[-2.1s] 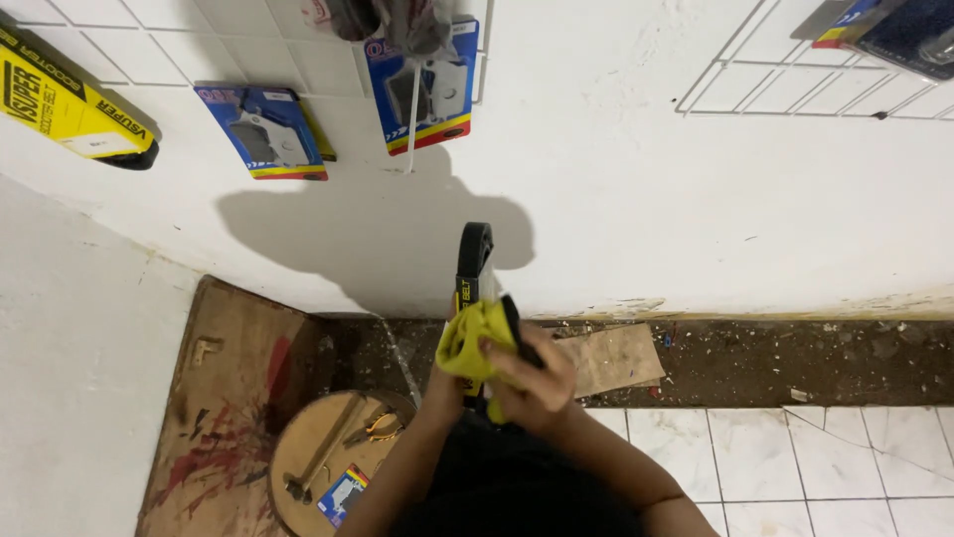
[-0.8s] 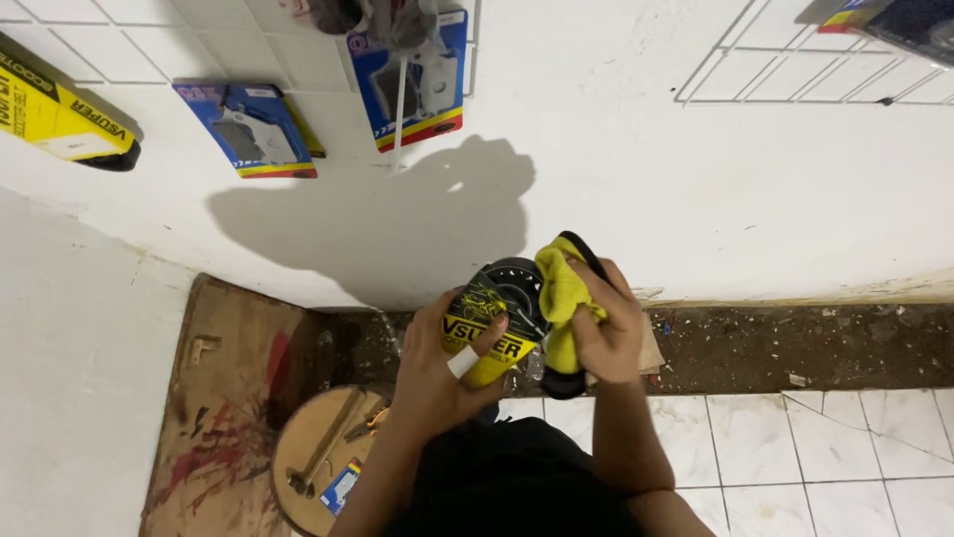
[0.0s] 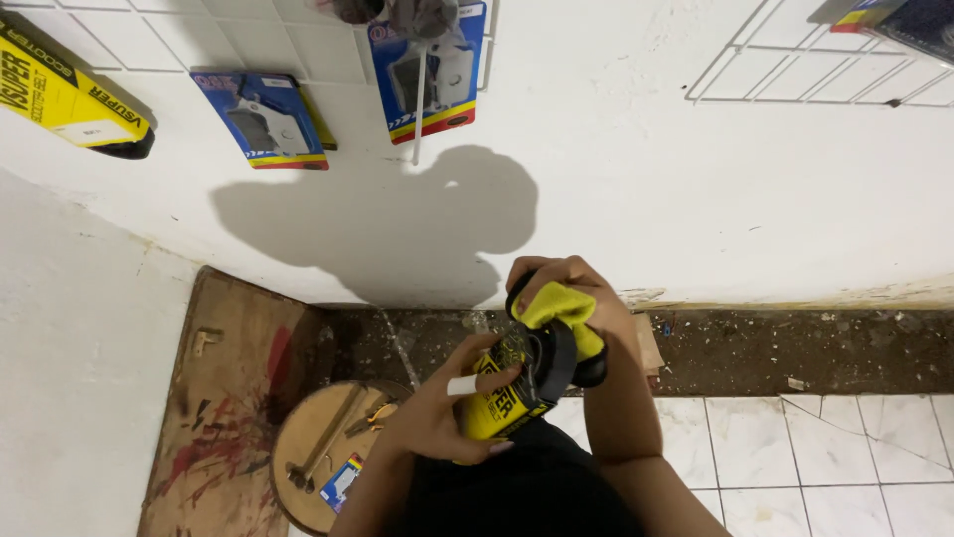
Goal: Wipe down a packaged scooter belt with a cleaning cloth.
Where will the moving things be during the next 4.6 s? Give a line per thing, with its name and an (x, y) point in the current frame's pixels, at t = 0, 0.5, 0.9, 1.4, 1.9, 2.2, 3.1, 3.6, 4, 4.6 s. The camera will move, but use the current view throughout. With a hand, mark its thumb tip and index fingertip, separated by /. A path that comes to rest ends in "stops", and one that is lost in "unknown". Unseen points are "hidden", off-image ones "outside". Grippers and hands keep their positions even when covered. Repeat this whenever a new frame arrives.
scooter belt in yellow and black sleeve: (510, 388) (488, 329) (445, 303) (486, 326) (493, 361) (490, 360) (485, 347) (489, 353) (486, 349) (521, 409)
yellow cleaning cloth with black trim: (559, 310) (538, 269) (498, 348) (518, 330) (527, 311) (516, 315) (509, 324) (532, 301) (541, 319) (536, 319)
left hand: (498, 452)/(518, 377) (445, 338)/(470, 338) (426, 297)/(425, 288) (467, 319)/(486, 308) (478, 336)/(505, 339) (482, 327)/(505, 341) (475, 315)/(505, 330) (479, 340)/(498, 345) (469, 340)/(480, 325) (509, 376)/(526, 372)
right hand: (549, 334)/(541, 320) (542, 273)/(535, 242) (495, 361)/(492, 333) (517, 365)/(514, 343) (527, 344)/(521, 326) (520, 351)/(515, 326) (524, 354)/(513, 327) (530, 336)/(528, 306) (536, 358)/(540, 324) (554, 306)/(529, 298)

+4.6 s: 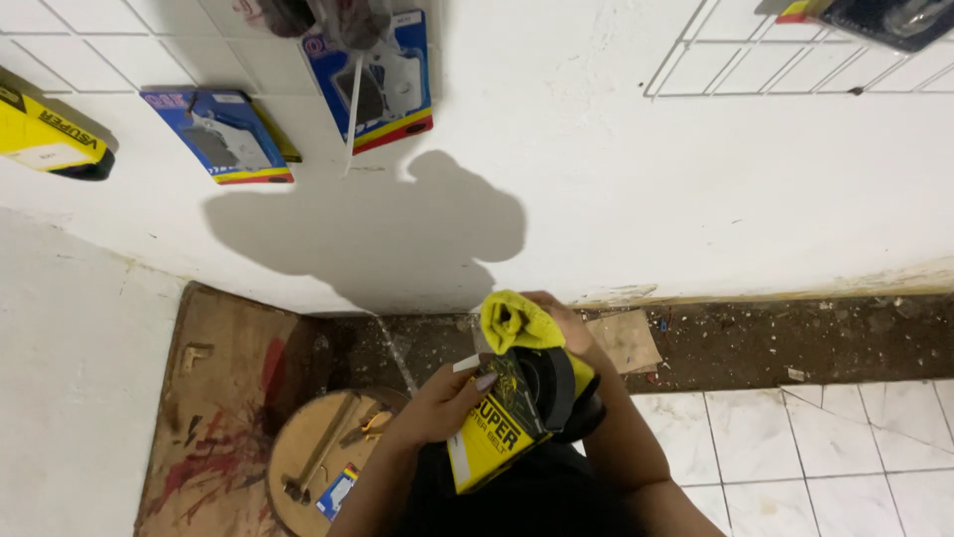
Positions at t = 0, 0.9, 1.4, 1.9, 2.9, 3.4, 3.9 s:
scooter belt in yellow and black sleeve: (504, 415) (447, 306) (443, 304) (435, 301) (439, 288) (478, 307) (478, 338)
yellow cleaning cloth with black trim: (519, 324) (479, 385) (479, 387) (477, 379) (453, 353) (460, 332) (470, 313)
left hand: (489, 382)/(506, 378) (435, 294)/(438, 298) (425, 293)/(434, 285) (414, 298)/(436, 291) (403, 306)/(451, 294) (443, 329)/(456, 319) (468, 341)/(472, 322)
right hand: (537, 310)/(511, 302) (485, 398)/(484, 377) (484, 404)/(474, 387) (479, 396)/(475, 367) (463, 383)/(452, 352) (463, 354)/(467, 323) (473, 337)/(474, 301)

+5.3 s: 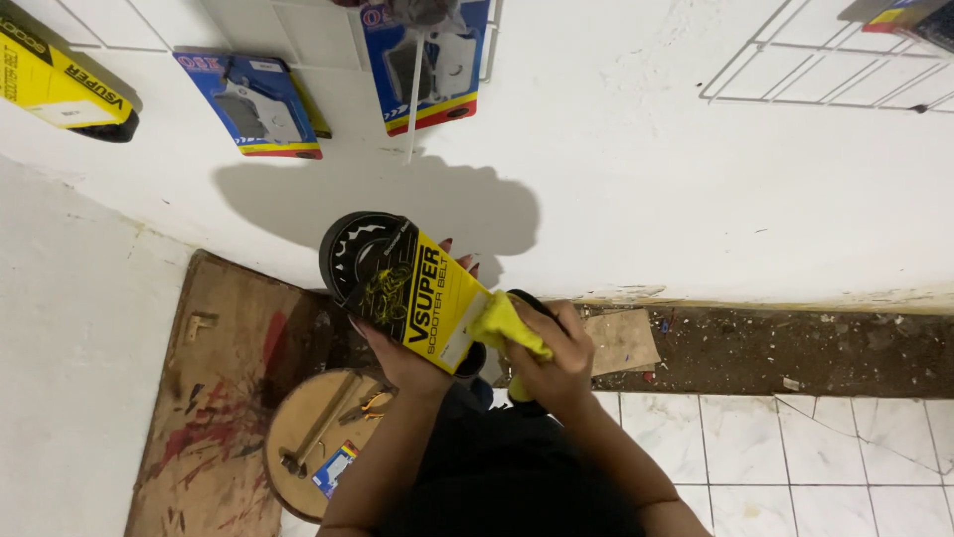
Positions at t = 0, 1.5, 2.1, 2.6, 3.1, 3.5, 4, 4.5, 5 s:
scooter belt in yellow and black sleeve: (410, 294) (473, 292) (460, 286) (465, 295) (471, 300) (442, 295) (445, 298) (447, 308) (450, 314)
yellow cleaning cloth with black trim: (510, 328) (480, 357) (480, 340) (485, 340) (506, 323) (492, 350) (510, 344) (508, 368) (492, 379)
left hand: (357, 295)/(426, 240) (430, 284)/(449, 281) (429, 284)/(426, 280) (430, 300)/(434, 280) (481, 346)/(461, 328) (422, 304)/(425, 307) (413, 300)/(432, 305) (424, 299)/(425, 281) (431, 278)/(429, 290)
right hand: (506, 332)/(509, 308) (482, 359)/(483, 333) (489, 347)/(491, 332) (500, 344)/(497, 337) (506, 332)/(511, 310) (502, 352)/(497, 333) (511, 348)/(511, 328) (505, 380)/(508, 351) (497, 400)/(496, 359)

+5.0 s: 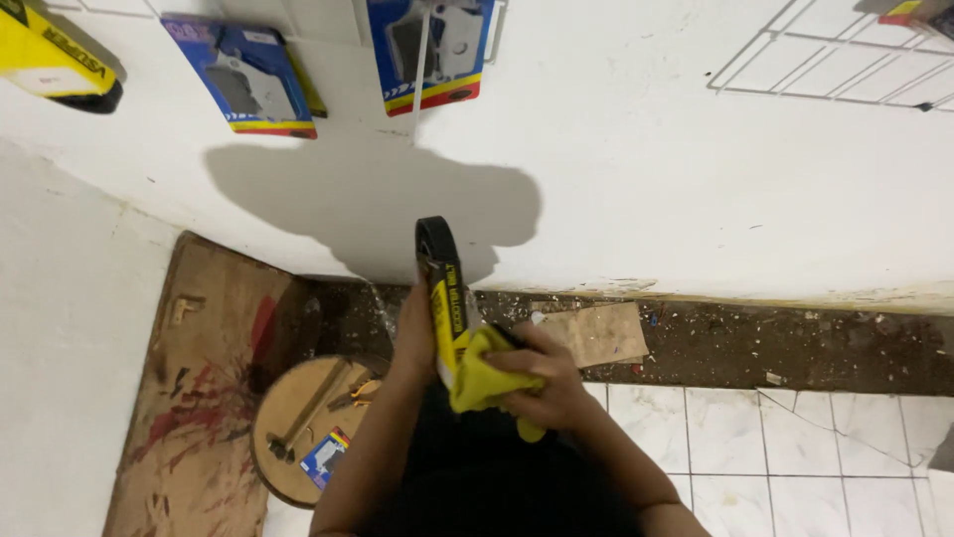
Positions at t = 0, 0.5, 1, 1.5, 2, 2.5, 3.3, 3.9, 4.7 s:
scooter belt in yellow and black sleeve: (446, 306) (462, 301) (472, 306) (465, 314) (469, 309) (466, 309) (490, 332) (487, 322) (487, 331)
yellow cleaning cloth with black trim: (487, 373) (492, 372) (487, 395) (474, 411) (478, 383) (465, 383) (530, 288) (568, 268) (521, 289)
left hand: (427, 269)/(424, 280) (453, 266)/(447, 272) (456, 267)/(463, 260) (450, 271)/(490, 278) (496, 302)/(510, 278) (479, 289)/(502, 272) (474, 308)/(504, 325) (461, 336)/(476, 323) (461, 338)/(473, 319)
right hand: (492, 394)/(492, 353) (498, 383)/(498, 352) (498, 407)/(496, 374) (488, 419)/(481, 386) (488, 380)/(482, 366) (475, 387)/(473, 367) (529, 291)/(536, 267) (568, 265)/(578, 248) (521, 300)/(531, 276)

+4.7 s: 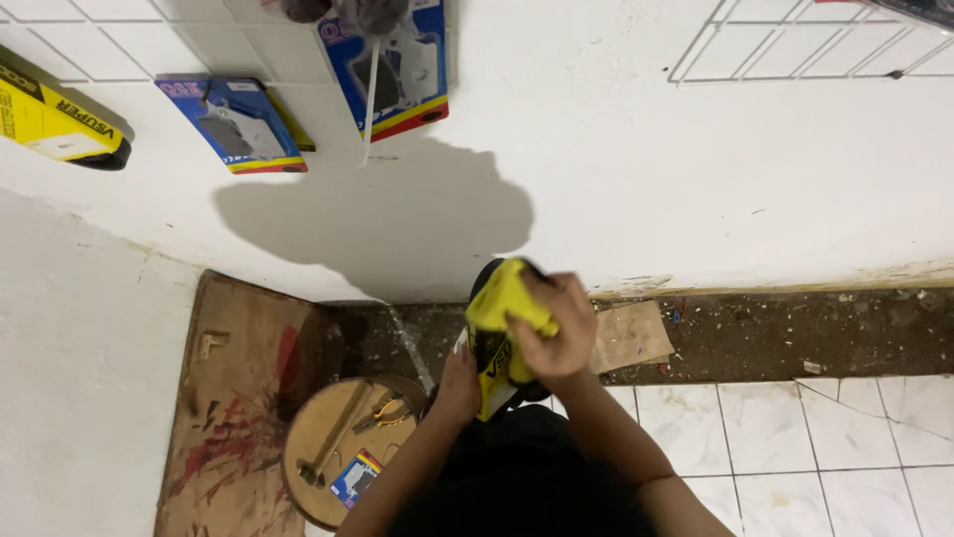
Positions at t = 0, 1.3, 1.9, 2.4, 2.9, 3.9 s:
scooter belt in yellow and black sleeve: (492, 346) (468, 329) (449, 307) (413, 306) (416, 300) (459, 318)
yellow cleaning cloth with black trim: (510, 301) (519, 315) (466, 388) (506, 341) (481, 388) (469, 419)
left hand: (467, 355)/(478, 335) (428, 328)/(419, 315) (400, 322)/(436, 304) (358, 322)/(404, 292) (361, 315)/(411, 280) (402, 332)/(460, 297)
right hand: (511, 311)/(518, 288) (525, 315)/(526, 301) (481, 388)/(473, 365) (500, 352)/(502, 334) (486, 399)/(483, 379) (476, 420)/(470, 399)

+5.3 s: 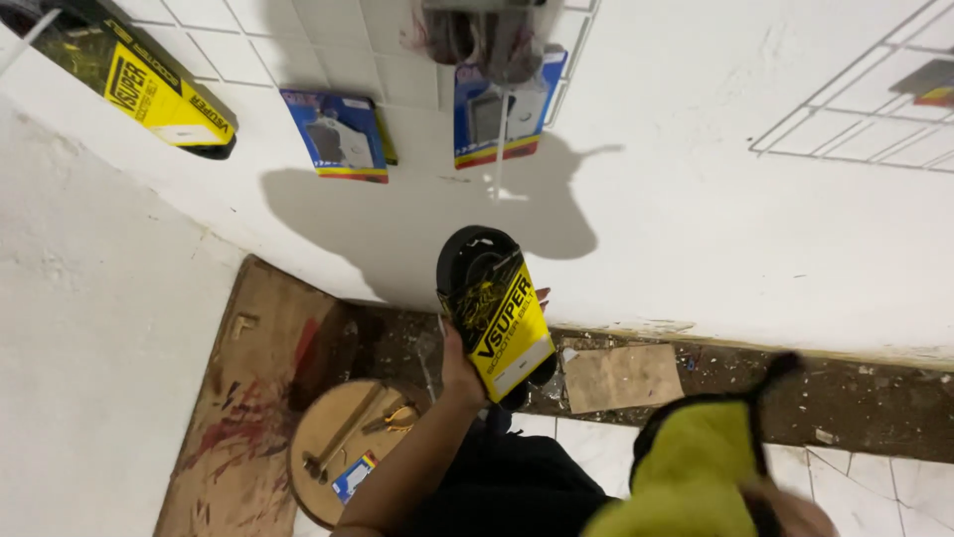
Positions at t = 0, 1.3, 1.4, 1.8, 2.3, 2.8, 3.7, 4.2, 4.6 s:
scooter belt in yellow and black sleeve: (496, 318) (487, 333) (482, 329) (477, 339) (474, 327) (480, 330) (441, 312) (423, 306) (419, 303)
yellow cleaning cloth with black trim: (698, 462) (523, 296) (501, 323) (501, 344) (477, 368) (473, 368) (505, 332) (492, 365) (492, 374)
left hand: (433, 316)/(499, 293) (453, 327)/(485, 314) (454, 325)/(482, 312) (452, 330)/(463, 321) (458, 345)/(453, 320) (471, 340)/(464, 314) (402, 335)/(416, 309) (375, 307)/(415, 282) (370, 312)/(422, 272)
right hand: (652, 468)/(661, 410) (522, 306)/(532, 287) (505, 330)/(514, 310) (504, 349)/(515, 325) (490, 364)/(493, 346) (485, 368)/(488, 350) (500, 350)/(507, 332) (498, 373)/(497, 354) (494, 387)/(492, 369)

